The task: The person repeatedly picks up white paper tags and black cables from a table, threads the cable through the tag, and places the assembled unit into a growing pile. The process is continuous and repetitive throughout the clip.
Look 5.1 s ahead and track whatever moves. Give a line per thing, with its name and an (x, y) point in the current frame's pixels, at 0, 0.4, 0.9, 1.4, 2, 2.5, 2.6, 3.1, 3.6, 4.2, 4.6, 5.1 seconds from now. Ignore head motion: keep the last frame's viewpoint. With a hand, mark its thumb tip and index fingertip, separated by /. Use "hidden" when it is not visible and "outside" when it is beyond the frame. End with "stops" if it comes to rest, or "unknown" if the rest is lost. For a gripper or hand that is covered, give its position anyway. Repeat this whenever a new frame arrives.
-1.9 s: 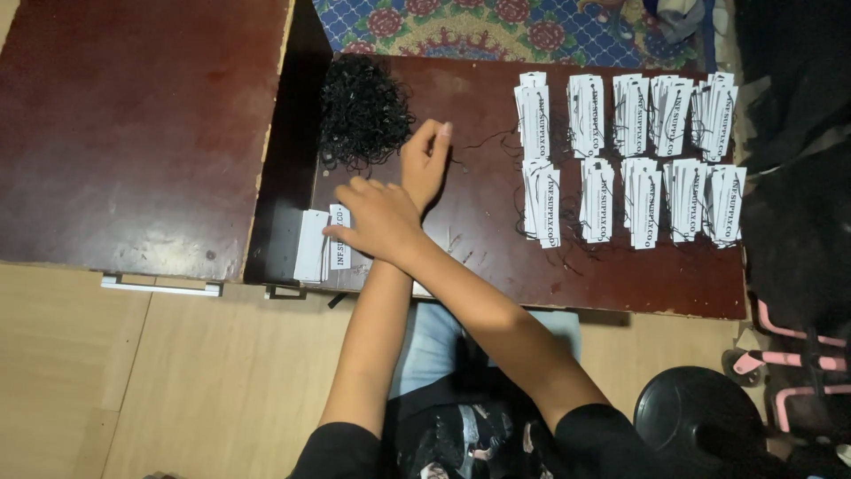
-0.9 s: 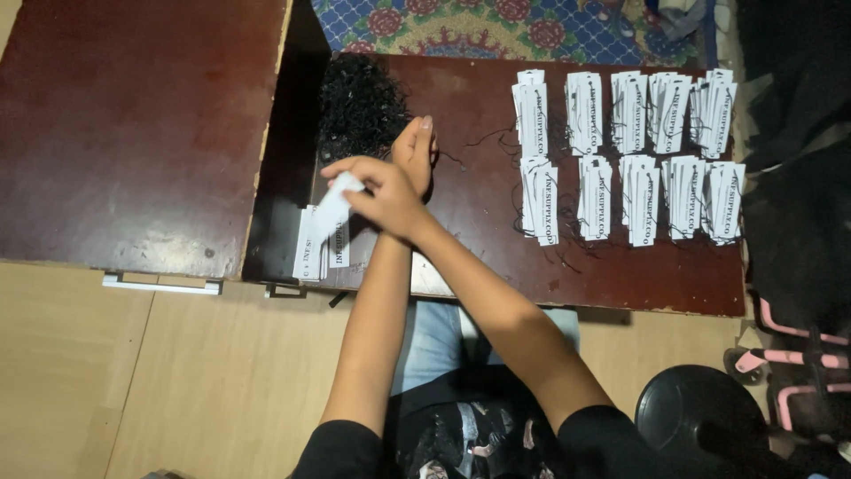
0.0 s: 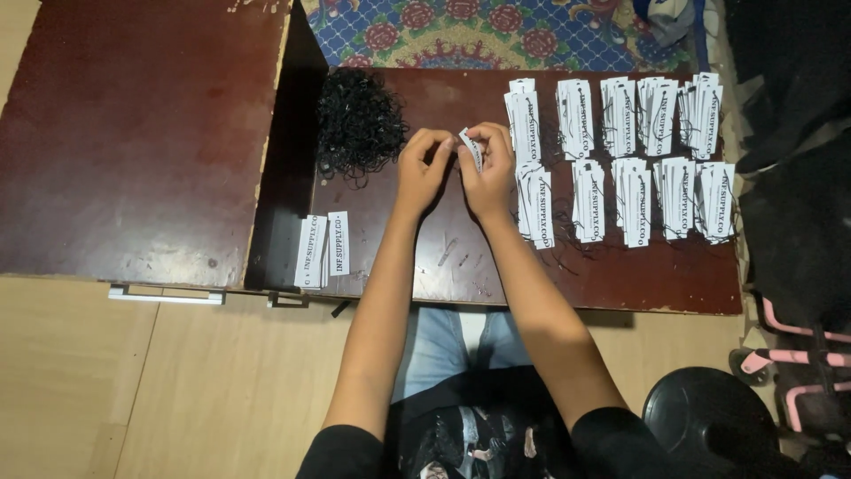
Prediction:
white paper tag: (472, 149) (468, 151) (471, 152) (460, 147) (441, 148) (483, 124) (538, 97) (631, 108) (624, 111) stops
thin black cable: (453, 144) (451, 144) (454, 145) (442, 145) (430, 153) (485, 131) hidden hidden hidden hidden hidden hidden
thin black cable: hidden hidden hidden hidden hidden hidden hidden hidden hidden hidden (404, 135) (457, 134)
left hand: (449, 139)/(455, 141) (455, 146)/(460, 142) (455, 148)/(465, 138) (438, 135)/(440, 135) (413, 129)/(420, 131) (417, 127)/(432, 129) (423, 126)/(435, 129) (431, 128)/(446, 139) (466, 149)/(464, 156) (467, 154)/(462, 159) (467, 156)/(459, 163) (469, 153)/(474, 145)
right hand: (463, 144)/(469, 137) (460, 141)/(459, 140) (464, 142)/(462, 134) (456, 152)/(458, 161) (449, 160)/(456, 158) (480, 138)/(484, 139) (532, 111)/(531, 114) (631, 123)/(639, 120) (554, 104)/(562, 105) (406, 151)/(405, 147) (408, 142)/(405, 141) (465, 133)/(465, 127)

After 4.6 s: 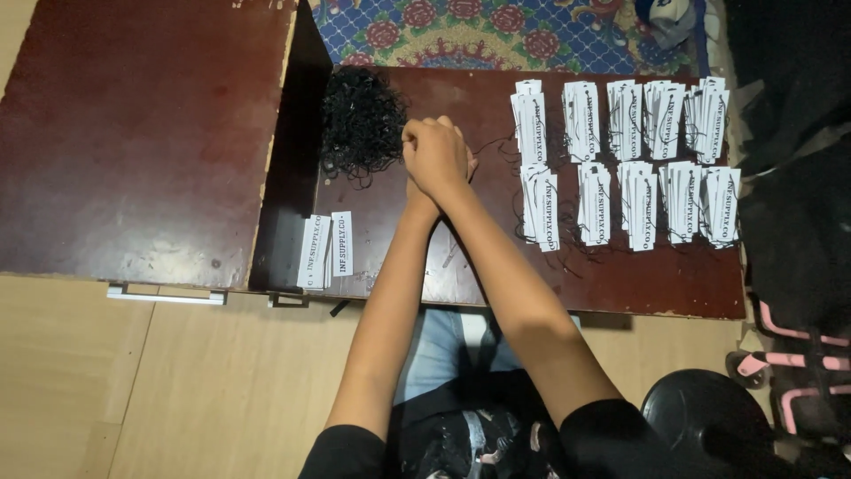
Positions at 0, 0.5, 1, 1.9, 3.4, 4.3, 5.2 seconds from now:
white paper tag: (312, 253) (312, 253) (312, 253) (312, 253) (483, 162) stops
thin black cable: (406, 137) (460, 138) (445, 136) (442, 159) (466, 146) (463, 151) (455, 141)
left hand: (469, 160)/(461, 166) (471, 157)/(477, 149) (414, 124)/(430, 118) (452, 155)/(460, 154) (457, 142)/(468, 146) (464, 155)/(478, 147) (447, 138)/(459, 139)
right hand: (410, 144)/(407, 143) (468, 136)/(469, 131) (458, 140)/(459, 138) (444, 163)/(435, 154) (482, 164)/(486, 137) (465, 153)/(474, 150) (505, 149)/(513, 172)

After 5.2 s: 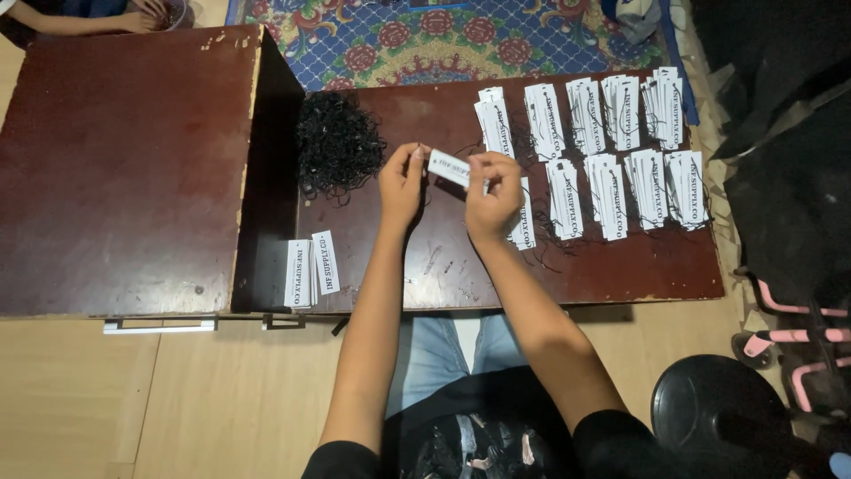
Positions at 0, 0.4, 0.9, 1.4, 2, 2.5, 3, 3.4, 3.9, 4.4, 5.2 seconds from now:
white paper tag: (452, 169) (439, 166) (442, 171) (445, 171) (450, 170) (447, 170) (427, 158) (430, 165) (480, 119) (715, 56) (672, 107)
left hand: (418, 150)/(430, 150) (418, 155)/(430, 153) (421, 153)/(431, 147) (432, 161)/(444, 153) (437, 166)/(450, 158) (424, 156)/(429, 158) (395, 146)/(402, 147) (408, 149)/(412, 150) (394, 142)/(410, 149) (411, 145)/(421, 154) (432, 155)/(434, 165)
right hand: (472, 155)/(482, 176) (436, 166)/(448, 177) (429, 173)/(434, 154) (439, 172)/(437, 150) (444, 166)/(440, 160) (450, 168)/(446, 178) (455, 176)/(453, 188) (427, 185)/(439, 177) (480, 140)/(484, 145) (707, 78)/(714, 78) (665, 92)/(675, 97)

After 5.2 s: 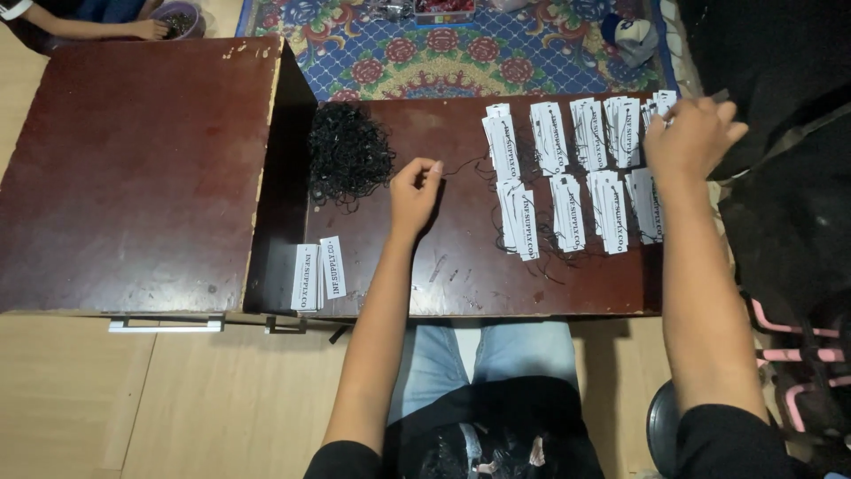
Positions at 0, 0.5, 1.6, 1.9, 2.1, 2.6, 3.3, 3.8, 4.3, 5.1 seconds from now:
left hand: (438, 166)/(439, 176) (452, 186)/(447, 184) (440, 168)/(442, 178) stops
right hand: (661, 114)/(670, 119) (393, 186)/(391, 182) (335, 204)/(331, 205) (343, 201)/(330, 201) (340, 211)/(328, 199) (345, 208)/(330, 202) (344, 203)/(331, 202) (339, 192)/(324, 189) (342, 170)/(338, 163) (332, 212)/(332, 205)

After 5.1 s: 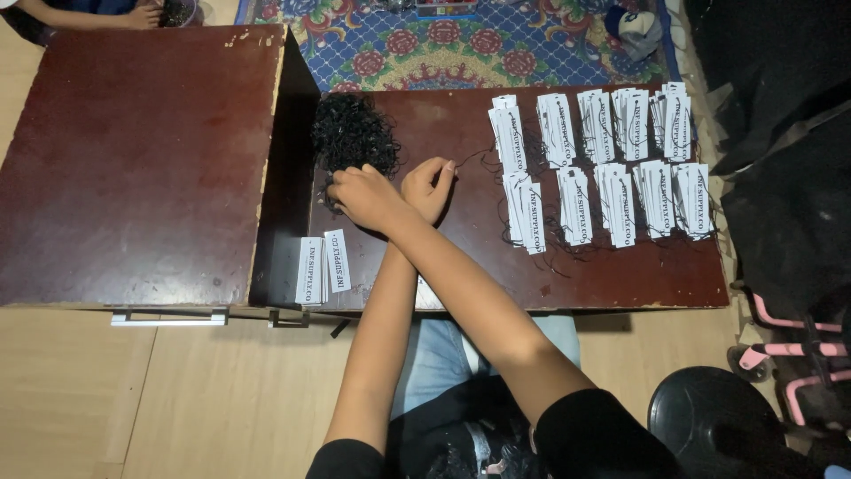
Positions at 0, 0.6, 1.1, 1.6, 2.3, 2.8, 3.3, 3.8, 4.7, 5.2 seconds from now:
thin black cable: hidden hidden (337, 174) (341, 155) (395, 164) (436, 170) hidden hidden (432, 181) (450, 166)
left hand: (451, 162)/(455, 173) (453, 164)/(457, 176) (453, 163)/(457, 176) (452, 165)/(456, 178) (418, 153)/(420, 134) (382, 143)/(398, 138) (343, 155)/(363, 137) (341, 147)/(360, 124) (379, 147)/(389, 142) (394, 144)/(414, 164)
right hand: (337, 205)/(336, 198) (346, 176)/(339, 179) (352, 182)/(342, 183) (350, 161)/(337, 146) (404, 105)/(392, 95) (453, 157)/(435, 158) (476, 159)/(458, 155) (466, 155)/(450, 151) (447, 174)/(434, 182) (474, 166)/(452, 168)

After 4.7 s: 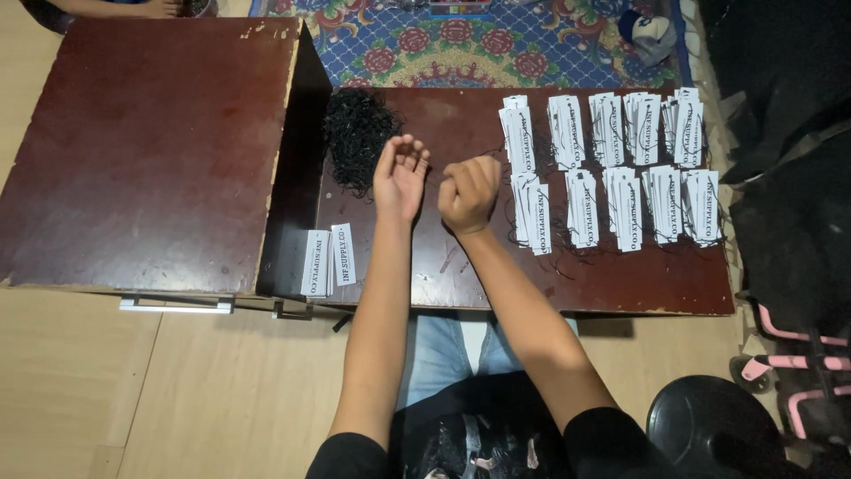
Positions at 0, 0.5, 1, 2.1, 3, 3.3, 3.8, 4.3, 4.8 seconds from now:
white paper tag: (315, 262) (315, 262) (315, 262) (318, 264) (470, 184) (469, 180) (467, 181) (464, 179) (461, 202)
thin black cable: (443, 177) (461, 164) (434, 164) (451, 155) (455, 152) (456, 158) (457, 164) (462, 163) (464, 166)
left hand: (391, 142)/(401, 138) (406, 139)/(425, 161) (411, 141)/(429, 140) (437, 147)/(441, 140) (452, 154)/(456, 147) (458, 162)/(463, 155) (461, 168)/(467, 159) (459, 167)/(470, 167) (457, 168)/(466, 178)
right hand: (458, 171)/(445, 179) (485, 164)/(464, 165) (446, 173)/(433, 175) (324, 264)/(323, 235) (475, 167)/(478, 151) (470, 168)/(473, 151) (468, 169)/(470, 152) (470, 169)/(467, 156) (468, 171)/(466, 172)

